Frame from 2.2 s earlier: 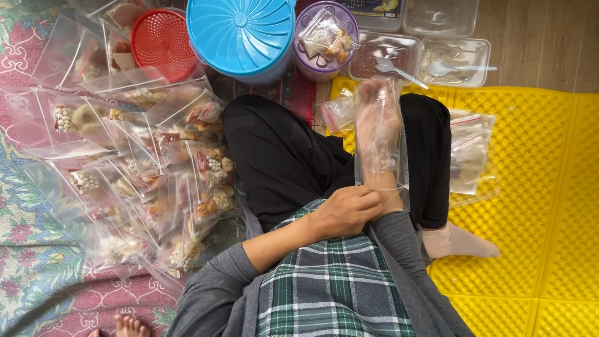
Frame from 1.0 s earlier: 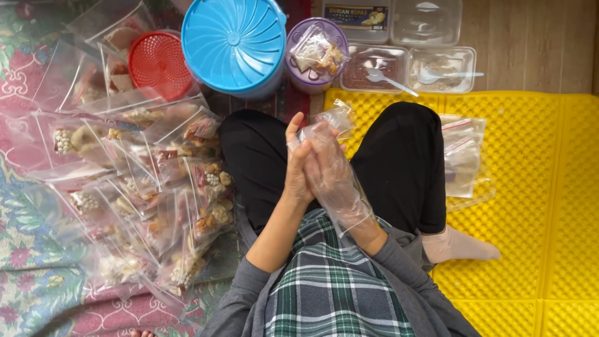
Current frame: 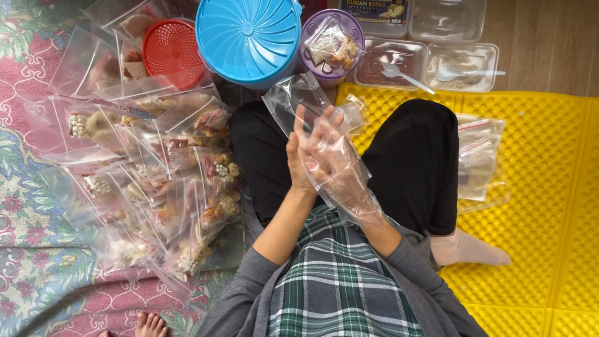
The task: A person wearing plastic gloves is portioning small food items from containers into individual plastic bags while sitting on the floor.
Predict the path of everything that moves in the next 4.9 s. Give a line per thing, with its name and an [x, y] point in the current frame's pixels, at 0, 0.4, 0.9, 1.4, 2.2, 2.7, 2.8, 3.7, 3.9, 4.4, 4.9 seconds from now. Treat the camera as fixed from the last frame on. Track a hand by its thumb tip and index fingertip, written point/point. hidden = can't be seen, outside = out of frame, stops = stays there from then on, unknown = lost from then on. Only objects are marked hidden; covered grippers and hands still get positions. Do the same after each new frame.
clear plastic bag: [316, 139] [342, 156] [344, 157] [303, 122] [334, 79] [330, 83] [329, 83] [356, 7] [376, 0] [360, 3] [333, 7]
clear rectangular container lid: [447, 17] [447, 17] [447, 17] [447, 17] [454, 3] outside outside outside outside outside [377, 12]
small round pale nut: hidden hidden hidden hidden hidden hidden hidden hidden [510, 14] outside outside
left hand: [291, 133]/[300, 106] [329, 155]/[327, 126] [324, 150]/[352, 129] [284, 120]/[288, 94] [322, 73]/[319, 54] [319, 77]/[315, 58] [318, 76]/[314, 58] outside outside outside outside
right hand: [308, 159]/[305, 135] [321, 131]/[340, 99] [312, 146]/[311, 113] [357, 190]/[337, 177] [487, 12]/[483, 21] [444, 22]/[448, 14] [419, 29]/[422, 24] outside [512, 8]/[511, 24] outside [393, 28]/outside

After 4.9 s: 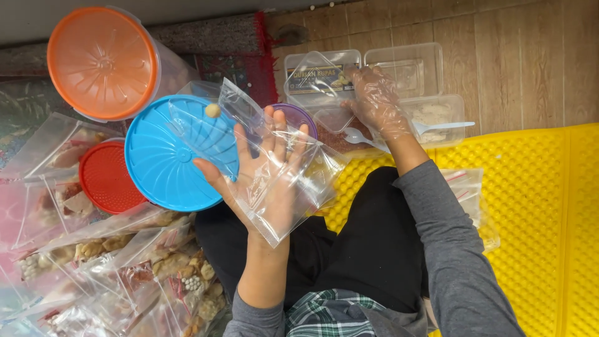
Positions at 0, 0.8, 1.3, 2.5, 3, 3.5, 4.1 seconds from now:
clear plastic bag: [257, 161] [244, 186] [244, 181] [214, 277] [198, 302] [165, 291] [152, 287]
clear rectangular container lid: [323, 90] [400, 72] [400, 74] [400, 79] stops
small round pale nut: [212, 110] [203, 129] [205, 126] [172, 237] [168, 258] hidden hidden
round blue lid: [183, 154] [183, 154] [183, 154] [183, 154] [183, 154] [183, 154] [196, 148]
left hand: [197, 164]/[236, 129] [199, 193]/[229, 144] [203, 188]/[229, 139] [186, 270]/[203, 233] [185, 287]/[199, 248] [102, 333]/[148, 261] [96, 315]/[133, 262]
right hand: [343, 104]/[346, 71] [413, 48]/[407, 54] [420, 42]/[412, 31] [266, 330]/[251, 328] outside [214, 177]/[226, 148] [212, 147]/[228, 143]

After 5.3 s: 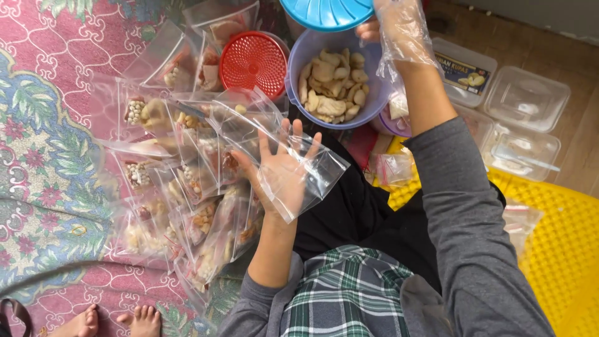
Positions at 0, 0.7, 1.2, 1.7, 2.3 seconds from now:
clear plastic bag: [281, 154] [267, 130] [278, 124] [319, 135] [342, 169]
small round pale nut: [241, 110] [222, 87] [251, 96] [280, 106] [297, 123]
pale knobbly ginger piece: hidden hidden [364, 53] [372, 171] [320, 138]
pale knobbly ginger piece: hidden hidden [380, 63] [399, 178] [383, 205]
left hand: [233, 152]/[260, 125] [219, 129]/[247, 106] [226, 118]/[252, 100] [282, 131]/[301, 119] [301, 158]/[323, 131]
right hand: outside [321, 97]/[305, 98] [361, 85]/[371, 51] [382, 195]/[410, 192] [390, 208]/[396, 210]

